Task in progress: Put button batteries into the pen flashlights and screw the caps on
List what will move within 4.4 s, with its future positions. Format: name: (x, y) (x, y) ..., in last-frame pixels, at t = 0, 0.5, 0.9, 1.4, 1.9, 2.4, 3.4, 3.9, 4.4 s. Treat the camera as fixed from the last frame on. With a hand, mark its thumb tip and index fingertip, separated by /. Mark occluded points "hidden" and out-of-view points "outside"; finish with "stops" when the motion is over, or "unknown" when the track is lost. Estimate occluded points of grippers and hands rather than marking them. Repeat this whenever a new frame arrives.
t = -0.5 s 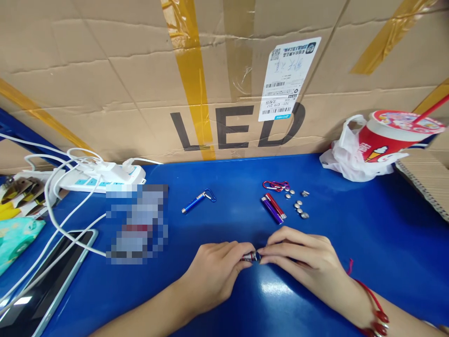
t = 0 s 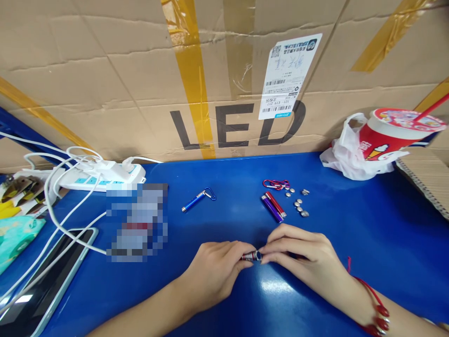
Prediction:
left hand: (251, 259)/(256, 257) (251, 264)/(260, 258) (252, 262)/(260, 256) (251, 266)/(260, 265) (250, 266)/(257, 273) (249, 262)/(260, 249) (249, 261)/(257, 257) (253, 265)/(259, 267) (253, 266)/(262, 248)
right hand: (266, 253)/(260, 259) (262, 256)/(260, 265) (264, 255)/(262, 266) (261, 256)/(262, 267) (264, 257)/(261, 269) (253, 255)/(258, 263) (266, 257)/(256, 260) (262, 258)/(260, 266) (254, 257)/(262, 265)

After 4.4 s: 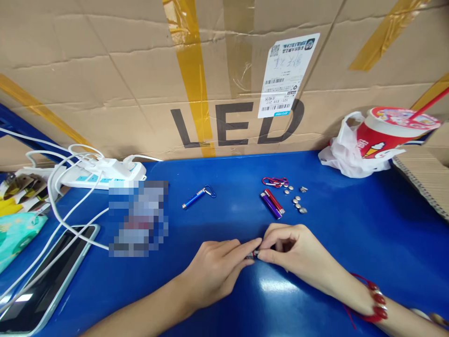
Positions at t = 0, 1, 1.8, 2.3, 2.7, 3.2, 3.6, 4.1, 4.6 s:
dark red pen flashlight: (250, 256) (247, 252) (249, 256) (249, 250) (249, 255) (247, 254) (247, 253) (240, 243) (242, 248)
silver flashlight end cap with ring: (256, 254) (255, 252) (256, 255) (257, 249) (258, 258) (255, 255) (255, 253) (250, 241) (253, 250)
left hand: (252, 260)/(260, 242) (249, 255)/(256, 255) (252, 258)/(258, 251) (252, 252)/(257, 251) (249, 255)/(254, 259) (250, 254)/(257, 255) (250, 253)/(258, 252) (242, 244)/(253, 241) (246, 250)/(255, 248)
right hand: (253, 251)/(261, 259) (263, 249)/(256, 251) (254, 254)/(259, 258) (255, 252)/(259, 252) (261, 254)/(261, 264) (260, 250)/(263, 269) (252, 248)/(261, 277) (259, 253)/(256, 242) (265, 250)/(254, 246)

